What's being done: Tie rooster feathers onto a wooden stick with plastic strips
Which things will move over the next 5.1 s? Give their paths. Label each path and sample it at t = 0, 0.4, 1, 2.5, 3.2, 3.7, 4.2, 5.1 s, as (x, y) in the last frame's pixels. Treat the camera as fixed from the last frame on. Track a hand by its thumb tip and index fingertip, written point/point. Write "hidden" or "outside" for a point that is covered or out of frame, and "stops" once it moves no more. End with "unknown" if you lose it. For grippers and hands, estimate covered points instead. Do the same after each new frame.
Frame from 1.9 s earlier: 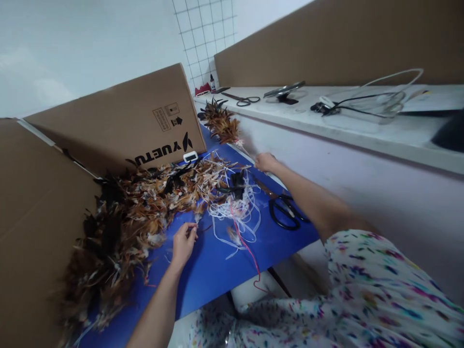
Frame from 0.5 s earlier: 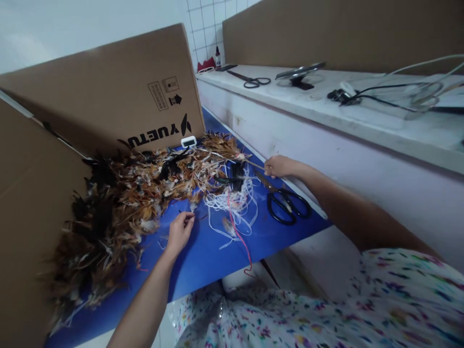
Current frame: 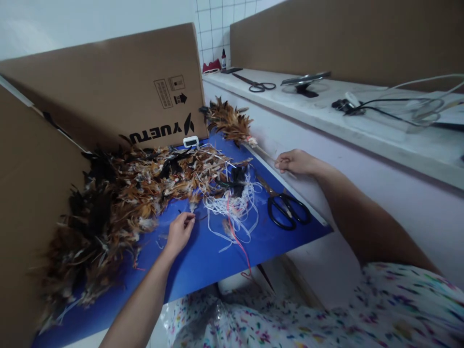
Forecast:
brown feather duster on wooden stick: (231, 123) (228, 123) (223, 134) stops
tangle of white plastic strips: (233, 205) (233, 205) (233, 205) (233, 205) (245, 215) (248, 207) (231, 169) (236, 170)
pink string: (239, 242) (239, 242) (239, 242) (239, 242) (239, 242) (242, 246) (238, 227) (239, 207)
small black feather clump: (236, 180) (236, 180) (236, 180) hidden (239, 187) (241, 182) (229, 157) (232, 160)
left hand: (194, 219)/(195, 218) (194, 219)/(196, 218) (194, 219)/(196, 218) (195, 218)/(199, 215) (225, 252)/(229, 235) (246, 235)/(259, 224) (226, 189)/(231, 180) (202, 221)/(207, 211)
right hand: (276, 167)/(276, 170) (252, 156)/(252, 159) (247, 159)/(249, 161) (191, 155)/(194, 152) (239, 178)/(235, 168) (275, 215)/(275, 202) (274, 218)/(271, 204) (219, 191)/(213, 184)

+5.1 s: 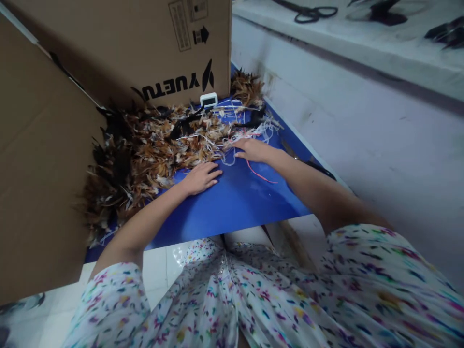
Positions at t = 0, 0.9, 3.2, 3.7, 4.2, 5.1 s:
pink string: (255, 172) hidden hidden (271, 180) stops
left hand: (216, 183)/(221, 174) (221, 204)/(226, 206) (221, 204)/(226, 205) (218, 201)/(223, 199) (211, 189)/(215, 186) (212, 189)/(215, 186)
right hand: (235, 156)/(230, 148) (200, 151)/(200, 152) (172, 159)/(175, 153) (148, 155)/(155, 149) (187, 119)/(189, 116) (188, 122)/(191, 119)

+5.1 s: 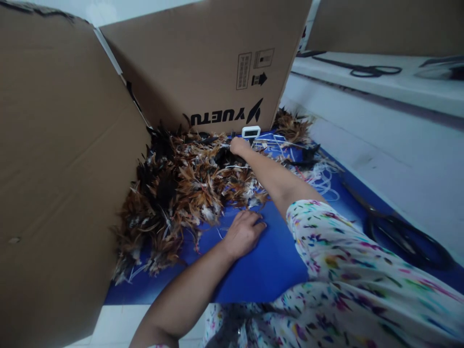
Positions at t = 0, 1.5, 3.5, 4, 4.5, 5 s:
bunch of long black feathers: (225, 156) (247, 181) (285, 178) (266, 186) (269, 185) (282, 179)
left hand: (263, 229)/(265, 225) (222, 192)/(219, 193) (221, 194)/(214, 193) (245, 206)/(234, 201) (245, 209)/(235, 203) (229, 200)/(225, 199)
right hand: (230, 148)/(232, 145) (266, 199)/(260, 200) (256, 175)/(259, 186) (241, 190)/(244, 201) (239, 191)/(246, 206) (253, 179)/(260, 190)

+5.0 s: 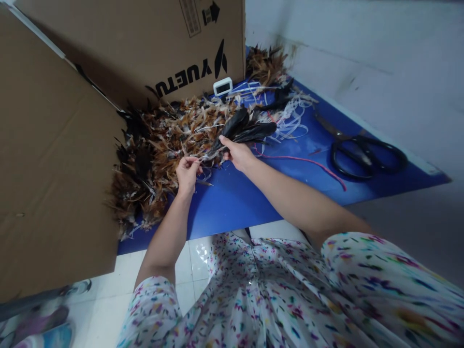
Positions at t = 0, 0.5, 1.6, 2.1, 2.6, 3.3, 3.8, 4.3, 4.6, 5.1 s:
bunch of long black feathers: (243, 128) (237, 131) (227, 135) (216, 137) (225, 137) (231, 134) (231, 135) (231, 136) (233, 133) (236, 131)
left hand: (198, 161)/(195, 161) (191, 155)/(186, 156) (200, 158)/(191, 156) (212, 163)/(210, 170) (214, 163)/(211, 169) (209, 164)/(209, 169) (210, 166)/(209, 170) (209, 165)/(206, 165) (208, 168)/(208, 169) (208, 166)/(206, 165)
right hand: (217, 136)/(223, 145) (213, 144)/(217, 151) (213, 158)/(213, 152) (208, 160)/(214, 154) (208, 155)/(213, 157) (211, 150)/(216, 152) (212, 148)/(217, 149) (211, 150)/(215, 152) (213, 148)/(216, 151) (213, 146)/(216, 150)

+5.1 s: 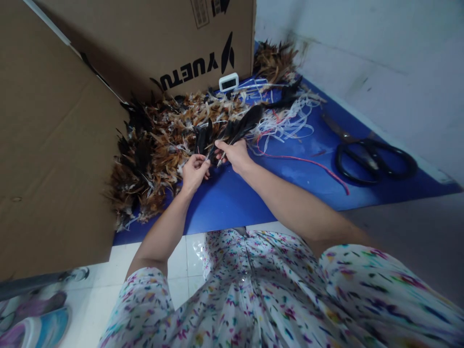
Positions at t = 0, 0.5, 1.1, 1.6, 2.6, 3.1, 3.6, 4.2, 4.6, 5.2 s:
bunch of long black feathers: (238, 128) (240, 127) (242, 125) (236, 124) (230, 126) (233, 124) (241, 119) (246, 118) (219, 128) (217, 129)
left hand: (208, 162)/(206, 161) (206, 165)/(206, 165) (210, 156)/(209, 164) (207, 161)/(208, 165) (209, 162)/(205, 162) (207, 166)/(203, 162) (207, 165)/(204, 163) (197, 156)/(193, 156) (206, 158)/(201, 159) (209, 160)/(205, 163)
right hand: (214, 141)/(217, 145) (216, 140)/(218, 144) (216, 138)/(218, 142) (210, 141)/(216, 146) (210, 145)/(215, 154) (215, 142)/(217, 150) (220, 137)/(221, 145) (224, 134)/(226, 141) (207, 149)/(213, 157) (207, 151)/(214, 155)

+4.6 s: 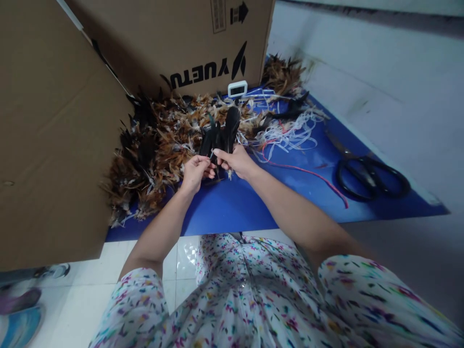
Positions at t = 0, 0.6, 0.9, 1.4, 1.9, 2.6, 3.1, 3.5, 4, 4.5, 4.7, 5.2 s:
bunch of long black feathers: (229, 131) (226, 132) (235, 128) (240, 125) (216, 134) (238, 116) (298, 91) (288, 106) (249, 126) (264, 123) (261, 124) (259, 131)
left hand: (212, 159)/(207, 160) (215, 162)/(210, 164) (210, 158)/(206, 161) (198, 147)/(193, 153) (211, 159)/(207, 160) (211, 161)/(210, 161) (212, 162)/(211, 162) (218, 162)/(216, 161) (242, 161)/(236, 169) (242, 163)/(242, 167) (239, 163)/(241, 168) (238, 165)/(239, 169)
right hand: (214, 150)/(220, 159) (214, 152)/(221, 157) (218, 148)/(226, 152) (226, 144)/(229, 148) (207, 158)/(213, 156) (215, 139)/(224, 149) (272, 117)/(281, 124) (263, 121)/(262, 127) (230, 140)/(232, 150) (241, 131)/(243, 142) (240, 133)/(241, 144) (236, 143)/(244, 147)

